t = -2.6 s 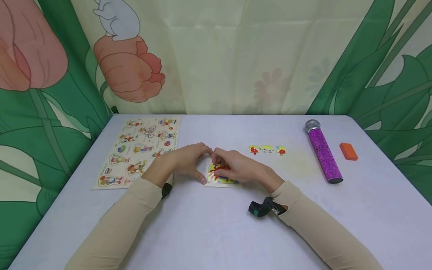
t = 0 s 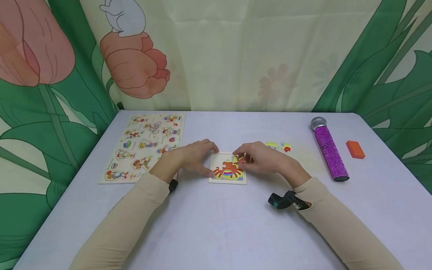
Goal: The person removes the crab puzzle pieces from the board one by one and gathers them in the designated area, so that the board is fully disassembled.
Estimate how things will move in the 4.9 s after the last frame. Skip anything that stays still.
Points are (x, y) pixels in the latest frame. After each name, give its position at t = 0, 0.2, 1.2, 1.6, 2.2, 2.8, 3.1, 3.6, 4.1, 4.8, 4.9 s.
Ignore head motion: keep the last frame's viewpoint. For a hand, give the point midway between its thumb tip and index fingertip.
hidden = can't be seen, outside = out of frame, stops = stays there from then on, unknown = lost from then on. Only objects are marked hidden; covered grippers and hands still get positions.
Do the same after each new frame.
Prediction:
yellow and orange crab puzzle piece: (240, 160) (241, 160) (254, 150) (261, 151) (261, 155) (262, 157) (262, 158) (261, 158) hidden hidden hidden
right hand: (238, 163) (240, 163) (254, 153) (261, 154) (263, 157) (264, 159) (264, 158) (263, 157) (252, 155) (232, 163) (231, 164)

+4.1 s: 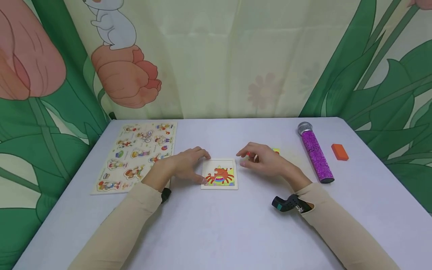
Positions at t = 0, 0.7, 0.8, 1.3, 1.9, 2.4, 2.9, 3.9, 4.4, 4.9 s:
orange crab body puzzle piece: (220, 173) (220, 173) (220, 173) (220, 173) (221, 170) (221, 171) (219, 170) (225, 164) (235, 164) (247, 158)
right hand: (242, 161) (224, 169) (222, 170) (219, 174) (219, 175) (216, 175) (219, 174) (227, 165) (238, 165) (250, 160)

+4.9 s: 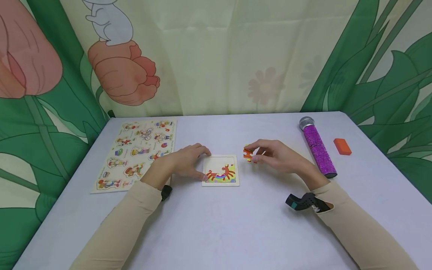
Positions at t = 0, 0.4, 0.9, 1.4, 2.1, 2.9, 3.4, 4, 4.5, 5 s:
orange crab body puzzle piece: (248, 154) (255, 153) (264, 156) stops
right hand: (251, 156) (259, 153) (268, 156) (271, 158) (270, 157) (268, 154) (254, 155) (240, 158) (234, 162) (230, 166)

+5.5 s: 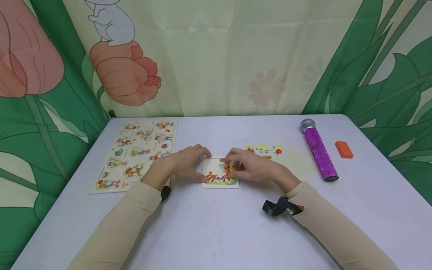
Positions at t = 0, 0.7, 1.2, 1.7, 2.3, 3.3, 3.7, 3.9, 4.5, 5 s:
yellow and orange crab puzzle piece: (229, 169) (229, 169) (229, 165) (238, 161) (255, 155) (279, 157) (282, 159) stops
right hand: (227, 171) (228, 174) (227, 170) (235, 167) (253, 160) (278, 159) (281, 161) (281, 161) (284, 162) (280, 160)

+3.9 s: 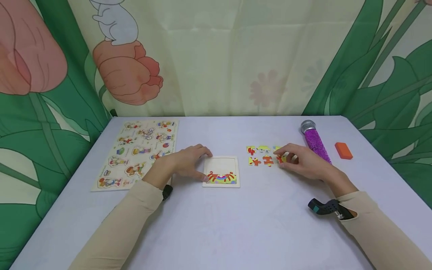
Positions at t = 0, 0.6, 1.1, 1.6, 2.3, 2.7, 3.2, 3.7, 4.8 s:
right hand: (281, 161) (284, 162) (280, 160) (262, 160) (237, 163) (226, 166) (217, 176) stops

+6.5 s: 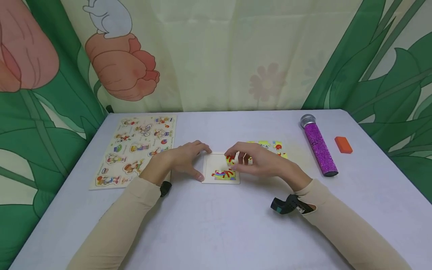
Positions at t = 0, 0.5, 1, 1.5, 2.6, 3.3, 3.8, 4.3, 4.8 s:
crab legs puzzle piece: (231, 160) (246, 160) (254, 166) (259, 168) (258, 171) hidden hidden hidden hidden
right hand: (232, 163) (247, 165) (256, 170) (261, 172) (258, 171) (240, 173) (227, 176) (221, 179) (220, 180)

